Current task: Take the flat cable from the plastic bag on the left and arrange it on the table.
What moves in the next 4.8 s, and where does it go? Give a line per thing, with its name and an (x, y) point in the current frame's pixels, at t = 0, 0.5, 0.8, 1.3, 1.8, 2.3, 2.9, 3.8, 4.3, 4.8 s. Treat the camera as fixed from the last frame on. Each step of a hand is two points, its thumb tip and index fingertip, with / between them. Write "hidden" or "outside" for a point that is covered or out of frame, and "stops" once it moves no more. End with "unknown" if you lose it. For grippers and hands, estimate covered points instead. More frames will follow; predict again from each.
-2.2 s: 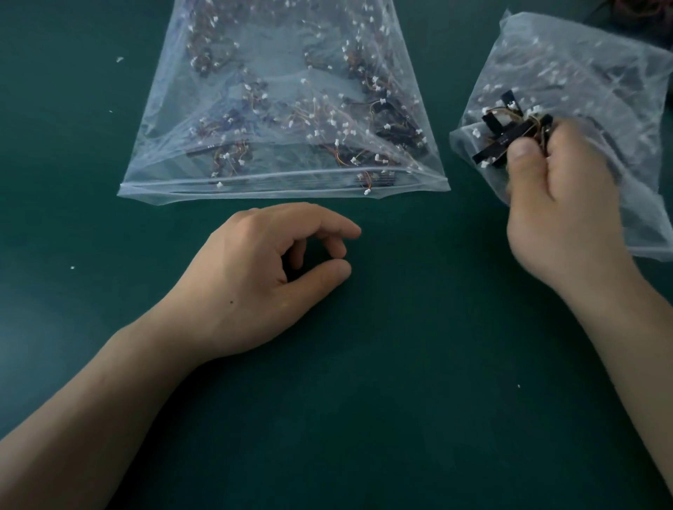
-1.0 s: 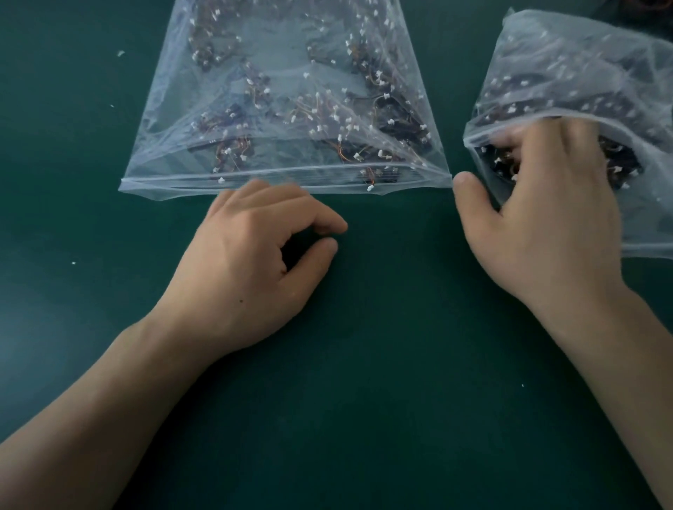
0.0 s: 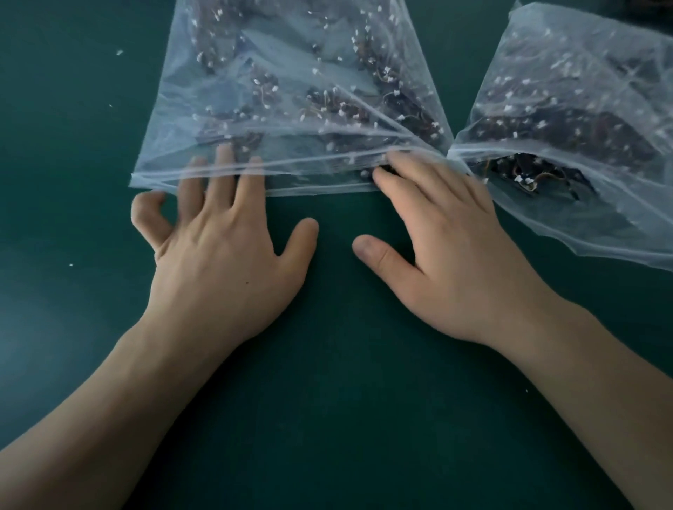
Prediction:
black flat cable with orange wire: hidden hidden (315, 182) (315, 182) (318, 200) stops
black flat cable with orange wire: hidden hidden hidden hidden hidden hidden (313, 275) (320, 284) (319, 294) (304, 305)
black flat cable with orange wire: hidden hidden hidden (346, 260) (330, 255) (336, 249) (339, 244) (342, 260) (357, 290) (355, 296)
left hand: (308, 216)/(263, 164) (343, 244)/(350, 201) (336, 249)/(350, 207) (335, 238)/(353, 227) (315, 217)/(322, 191) (322, 226)/(337, 218) (304, 235)/(325, 227) (295, 262)/(340, 254) (320, 263)/(330, 264) (301, 265)/(312, 270)
right hand: (359, 233)/(376, 167) (359, 250)/(356, 205) (371, 248)/(364, 187) (370, 247)/(366, 243) (371, 260)/(349, 241) (377, 267)/(353, 253) (363, 271)/(382, 270) (365, 278)/(347, 259) (362, 274)/(367, 271) (433, 223)/(424, 233)

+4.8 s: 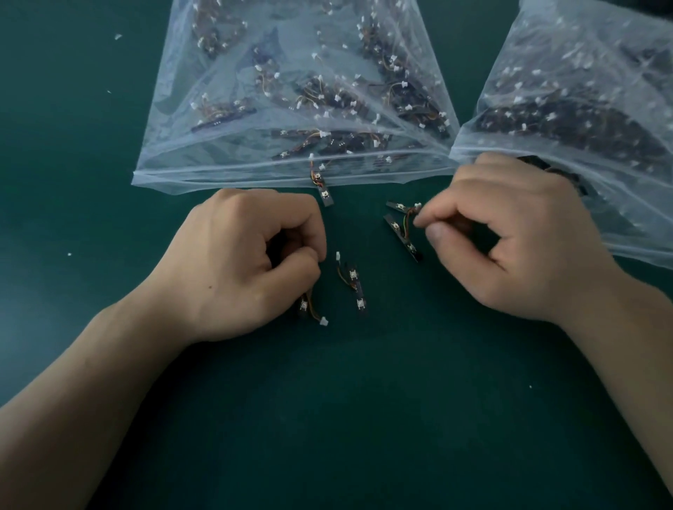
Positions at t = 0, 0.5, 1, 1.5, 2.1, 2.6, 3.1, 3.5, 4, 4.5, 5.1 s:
black flat cable with orange wire: (322, 189) (322, 189) (313, 199) (305, 207) (296, 207) (288, 255) (295, 281) (274, 302) stops
black flat cable with orange wire: (403, 238) (391, 285) stops
black flat cable with orange wire: (408, 209) (408, 209) (414, 225) (438, 261) (441, 266) (441, 266) (441, 266) (441, 266) (440, 274) (425, 266) (428, 270)
left hand: (302, 256)/(313, 262) (302, 254)/(329, 252) (298, 226)/(337, 206) (298, 212)/(322, 193) (294, 207)/(305, 188) (273, 213)/(299, 216) (293, 230)/(302, 236) (266, 237)/(278, 257) (270, 246)/(285, 264) (270, 239)/(284, 254) (277, 199)/(300, 163)
right hand: (437, 216)/(427, 226) (411, 268)/(411, 276) (421, 222)/(424, 237) (445, 190)/(433, 232) (446, 181)/(430, 226) (446, 179)/(429, 223) (447, 178)/(427, 223) (435, 227)/(413, 230) (428, 229)/(414, 233) (434, 264)/(407, 237) (432, 201)/(419, 196)

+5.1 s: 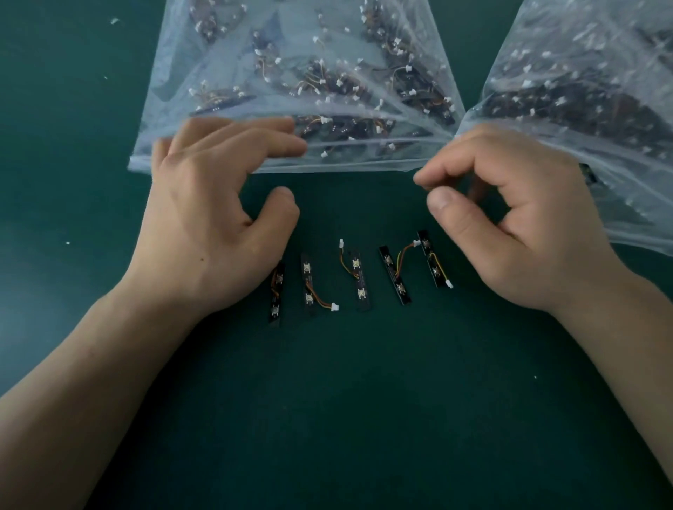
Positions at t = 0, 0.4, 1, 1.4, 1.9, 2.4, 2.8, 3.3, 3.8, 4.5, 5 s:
large clear zip bag with scattered cables: (299, 78) (301, 73) (301, 54) (301, 55) (297, 60) (300, 60) (297, 72) stops
black flat cable with orange wire: hidden hidden hidden hidden hidden hidden hidden hidden (378, 177) (372, 197) (389, 206)
black flat cable with orange wire: hidden hidden hidden hidden hidden hidden (330, 164) (334, 160) (345, 182) (342, 181) (333, 184)
left hand: (278, 187)/(302, 150) (282, 174)/(303, 147) (326, 155)/(315, 96) (324, 137)/(328, 110) (318, 141)/(340, 147) (331, 175)/(341, 128) (307, 158)/(330, 140) (307, 165)/(330, 147) (330, 172)/(339, 164) (339, 190)/(347, 164) (307, 194)/(339, 181)
right hand: (437, 188)/(424, 183) (417, 189)/(392, 151) (403, 147)/(379, 152) (397, 135)/(361, 129) (418, 128)/(358, 161) (403, 143)/(363, 143) (409, 144)/(382, 181) (420, 140)/(379, 169) (399, 166)/(401, 150) (382, 190)/(375, 186) (393, 163)/(380, 181)

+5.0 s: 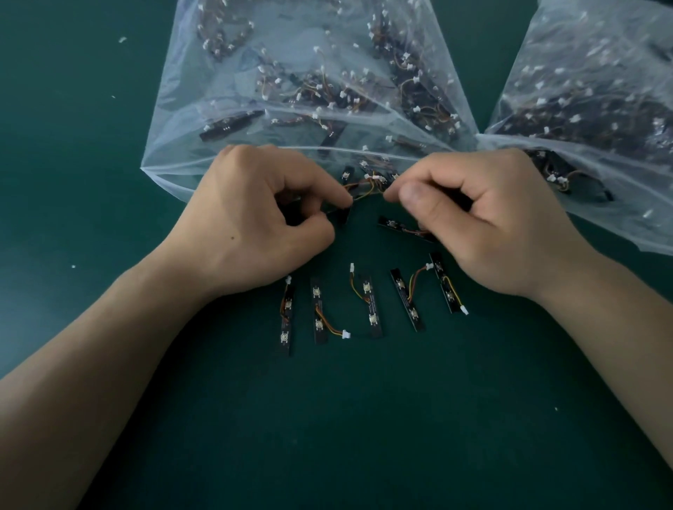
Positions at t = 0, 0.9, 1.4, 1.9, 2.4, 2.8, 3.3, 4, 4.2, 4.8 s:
black flat cable with orange wire: (344, 206) (348, 209) (348, 206) (348, 206) (336, 197) (338, 197) (349, 205) (373, 228) (392, 205) (399, 205)
black flat cable with orange wire: hidden hidden hidden hidden hidden hidden (326, 192) (329, 189) (334, 189) (349, 201)
left hand: (317, 215)/(349, 202) (330, 219)/(346, 210) (306, 196)/(332, 194) (318, 176)/(329, 164) (302, 173)/(331, 171) (298, 171)/(334, 175) (304, 174)/(333, 174) (320, 183)/(330, 179) (324, 175)/(329, 181) (298, 203)/(340, 194)
right hand: (405, 184)/(391, 201) (443, 204)/(394, 201) (442, 204)/(402, 208) (392, 214)/(370, 215) (393, 215)/(370, 218) (392, 220)/(368, 219) (395, 225)/(379, 215) (399, 204)/(411, 207) (421, 188)/(426, 180) (418, 177)/(412, 174)

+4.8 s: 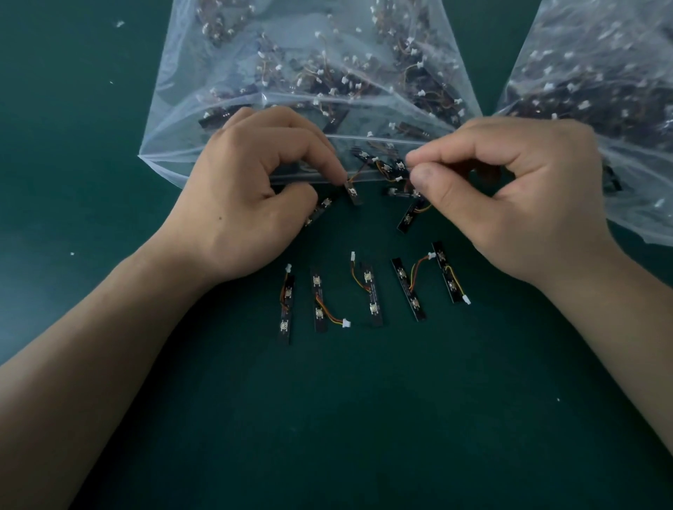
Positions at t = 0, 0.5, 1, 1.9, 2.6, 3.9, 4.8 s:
black flat cable with orange wire: (402, 192) (380, 213) (363, 216) stops
black flat cable with orange wire: (350, 189) (350, 191) (337, 220) stops
black flat cable with orange wire: (376, 164) (376, 164) (376, 164) (377, 166) (382, 168) (448, 192) (441, 223)
left hand: (298, 191)/(341, 181) (290, 201)/(352, 164) (333, 200)/(353, 188) (286, 168)/(320, 173) (286, 168)/(322, 170) (293, 173)/(323, 170) (282, 166)/(307, 169)
right hand: (421, 164)/(415, 161) (409, 199)/(393, 191) (408, 198)/(398, 198) (408, 170)/(389, 176) (448, 127)/(425, 164) (482, 197)/(446, 165) (466, 199)/(439, 207)

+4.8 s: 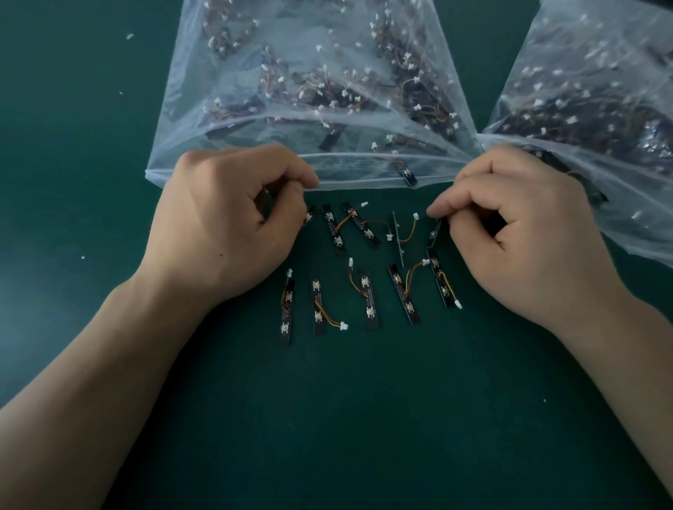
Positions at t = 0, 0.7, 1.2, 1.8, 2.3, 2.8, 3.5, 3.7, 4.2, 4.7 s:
black flat cable with orange wire: (397, 238) (397, 238) (397, 238) (398, 236) (402, 235) (399, 224) (420, 206) (416, 210) (396, 221) (395, 223)
black flat cable with orange wire: (306, 220) (306, 220) (306, 230) (305, 240) stops
black flat cable with orange wire: (435, 231) (463, 225) hidden hidden (460, 228) hidden hidden hidden hidden hidden
left hand: (284, 176)/(308, 179) (279, 188)/(301, 188) (289, 197)/(313, 186) (296, 211)/(320, 195) (301, 209)/(320, 196) (304, 208)/(323, 200) (353, 243)/(370, 215) (345, 230)/(368, 216) (346, 239)/(362, 218) (278, 196)/(304, 196)
right hand: (460, 208)/(434, 215) (487, 195)/(460, 199) (433, 232)/(401, 219) (433, 232)/(394, 235) (467, 201)/(423, 205) (458, 206)/(412, 204) (460, 200)/(420, 212) (454, 205)/(415, 215) (447, 215)/(414, 216) (440, 224)/(404, 218)

